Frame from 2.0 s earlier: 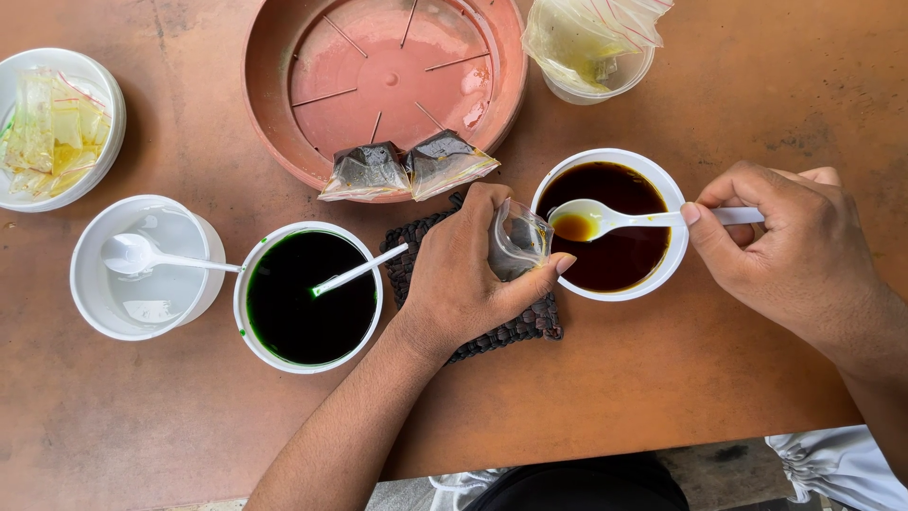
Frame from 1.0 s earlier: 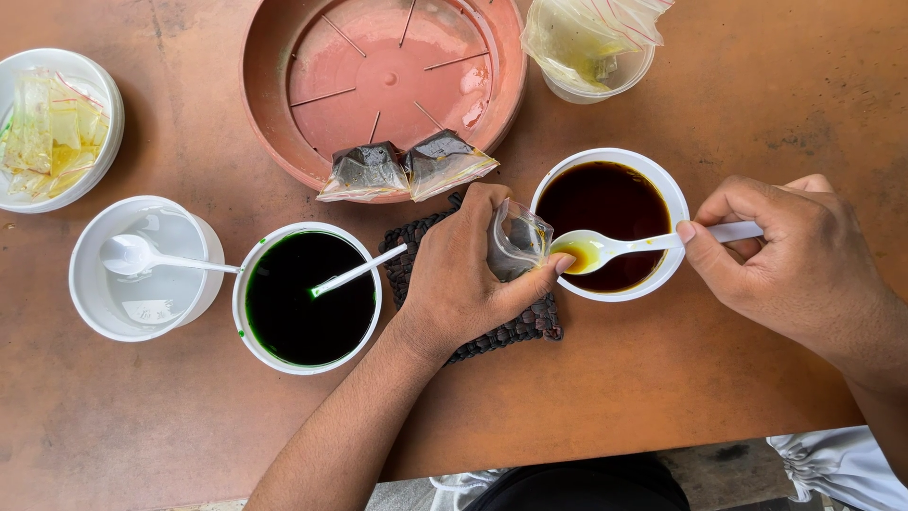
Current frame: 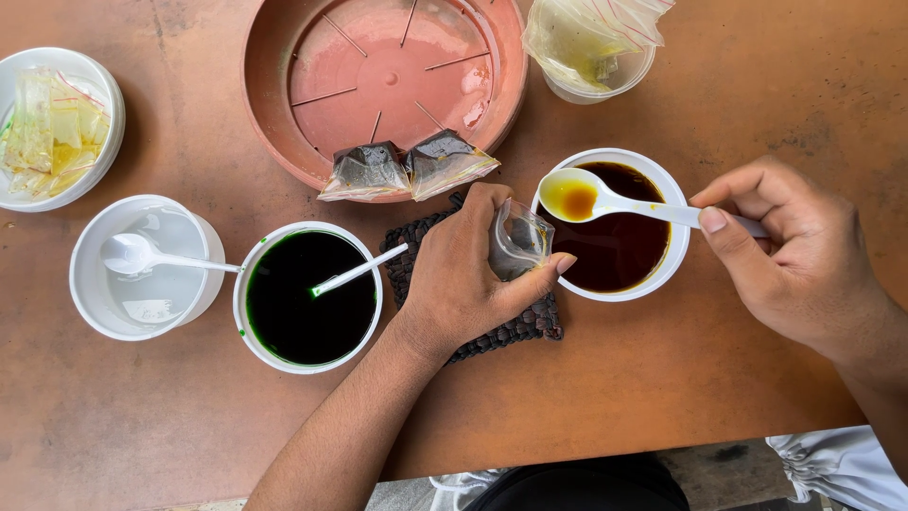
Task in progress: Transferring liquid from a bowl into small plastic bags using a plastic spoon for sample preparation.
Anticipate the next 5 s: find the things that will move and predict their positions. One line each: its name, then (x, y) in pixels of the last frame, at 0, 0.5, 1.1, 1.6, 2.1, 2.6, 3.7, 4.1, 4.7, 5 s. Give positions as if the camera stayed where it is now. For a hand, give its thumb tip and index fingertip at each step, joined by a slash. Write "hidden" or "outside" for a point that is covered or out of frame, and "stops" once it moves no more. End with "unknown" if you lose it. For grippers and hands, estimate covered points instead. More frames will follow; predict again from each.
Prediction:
white plastic spoon with yellow stains: (648, 209) (624, 228) (619, 235) (665, 189) (657, 206) (650, 230) (651, 215) (624, 231) (611, 232) (608, 232)
right hand: (705, 213)/(699, 213) (685, 243)/(677, 229) (682, 244)/(676, 233) (712, 201)/(730, 208) (701, 211)/(712, 220) (688, 227)/(707, 239) (712, 211)/(721, 206) (692, 240)/(695, 212) (677, 246)/(651, 222) (674, 242)/(643, 232)

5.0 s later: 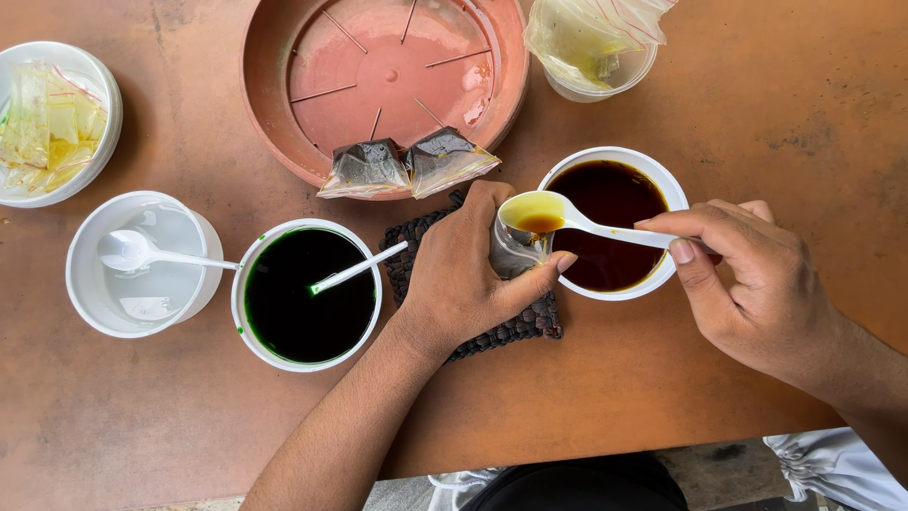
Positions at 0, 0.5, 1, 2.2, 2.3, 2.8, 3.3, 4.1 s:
white plastic spoon with yellow stains: (609, 231) (620, 223) (685, 102) (657, 126) (668, 116) (657, 150) (676, 165) (663, 177)
small clear zip bag: (518, 248) (519, 241) (522, 244) (507, 230) (501, 233) (442, 253) (509, 245) (502, 248)
left hand: (565, 260)/(517, 212) (566, 261)/(512, 215) (569, 257)/(515, 209) (556, 244)/(505, 204) (547, 239)/(500, 202) (470, 257)/(454, 212) (558, 255)/(506, 225) (550, 267)/(496, 229)
right hand: (675, 241)/(644, 231) (673, 238)/(657, 224) (727, 123)/(701, 146) (706, 134)/(692, 153) (718, 131)/(703, 148) (730, 155)/(711, 155) (726, 141)/(715, 135) (732, 133)/(694, 149)

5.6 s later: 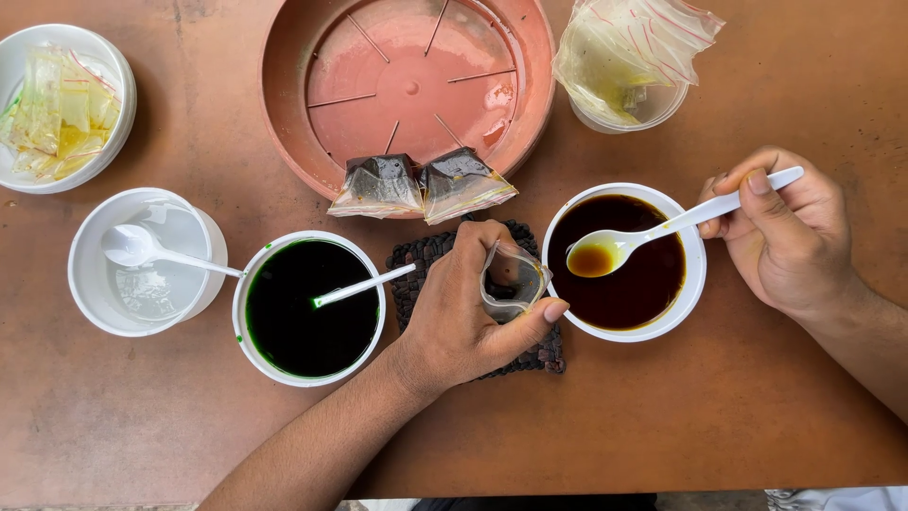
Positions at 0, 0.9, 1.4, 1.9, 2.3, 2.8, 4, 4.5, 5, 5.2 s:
white plastic spoon with yellow stains: (680, 221) (638, 175) (636, 189) (630, 264) (668, 215) (662, 173) (643, 234) (653, 212) (665, 189) (664, 199)
left hand: (559, 306)/(507, 259) (557, 304)/(497, 260) (557, 300)/(498, 252) (561, 301)/(499, 249) (556, 299)/(500, 256) (554, 299)/(496, 260) (556, 300)/(499, 261) (555, 302)/(498, 263) (568, 318)/(503, 268) (571, 324)/(507, 270)
right hand: (752, 175)/(726, 195) (724, 76)/(706, 110) (723, 103)/(692, 139) (719, 242)/(674, 243) (767, 176)/(722, 177) (699, 97)/(670, 133) (645, 173)/(636, 208) (665, 134)/(655, 173) (730, 93)/(695, 133) (741, 107)/(697, 145)

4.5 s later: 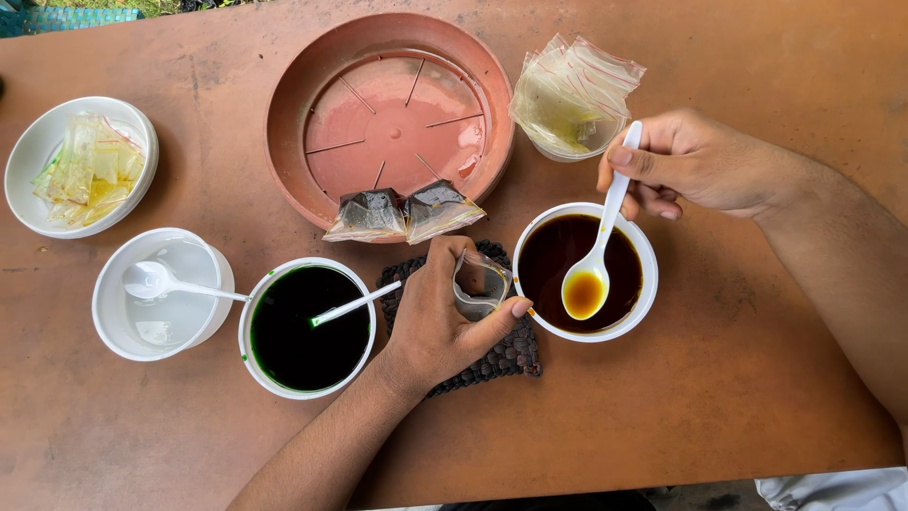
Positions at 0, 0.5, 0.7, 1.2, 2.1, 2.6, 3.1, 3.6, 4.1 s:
white plastic spoon with yellow stains: (607, 224) (607, 201) (604, 208) (576, 297) (645, 199) (651, 201) (654, 202) (629, 215) (618, 222)
small clear zip bag: (480, 285) (490, 292) (489, 294) (490, 300) (61, 419) outside outside (151, 387) (460, 315)
left hand: (523, 303)/(473, 273) (537, 318)/(479, 278) (540, 323)/(482, 280) (538, 318)/(482, 272) outside/(98, 362) outside outside (134, 424)/(207, 316) (506, 346)/(464, 292)
right hand: (609, 158)/(606, 191) (645, 122)/(625, 154) (650, 131)/(624, 163) (622, 293)/(593, 279) (664, 150)/(649, 175) unknown

